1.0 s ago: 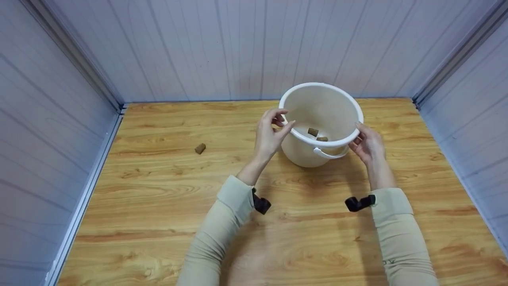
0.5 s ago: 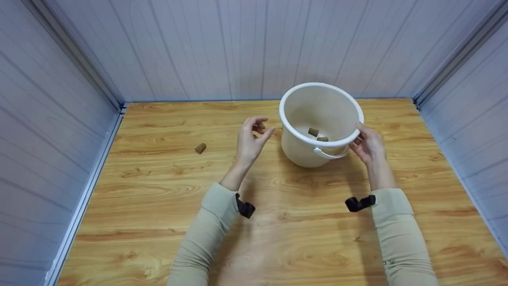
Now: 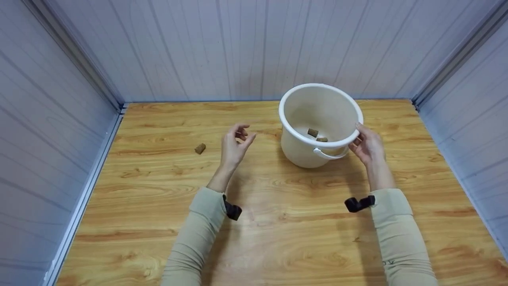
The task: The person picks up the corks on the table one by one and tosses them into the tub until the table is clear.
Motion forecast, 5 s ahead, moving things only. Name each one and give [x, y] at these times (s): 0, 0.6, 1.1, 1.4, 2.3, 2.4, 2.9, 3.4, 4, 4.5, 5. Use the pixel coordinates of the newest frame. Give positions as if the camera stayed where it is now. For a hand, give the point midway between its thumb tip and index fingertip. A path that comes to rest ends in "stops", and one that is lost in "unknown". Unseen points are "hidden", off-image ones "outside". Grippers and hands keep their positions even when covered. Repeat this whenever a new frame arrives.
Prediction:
left hand: [250, 129] [229, 135] [215, 139] [209, 142] [197, 145] [197, 145] [197, 147] [197, 147] [197, 149] [198, 150] [201, 145]

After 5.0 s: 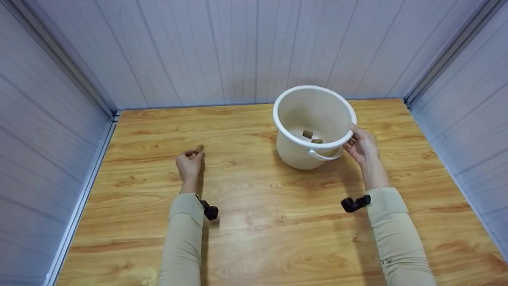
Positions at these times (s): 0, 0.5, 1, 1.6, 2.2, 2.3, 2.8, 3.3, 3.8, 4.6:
brown cork: [199, 149] [207, 144] [216, 138] [228, 132] [249, 131] [252, 130] [273, 126] [289, 119] [296, 114] [312, 135]
left hand: [196, 150] [204, 146] [212, 140] [224, 135] [243, 133] [247, 132] [268, 128] [283, 121] [290, 116] [293, 112]

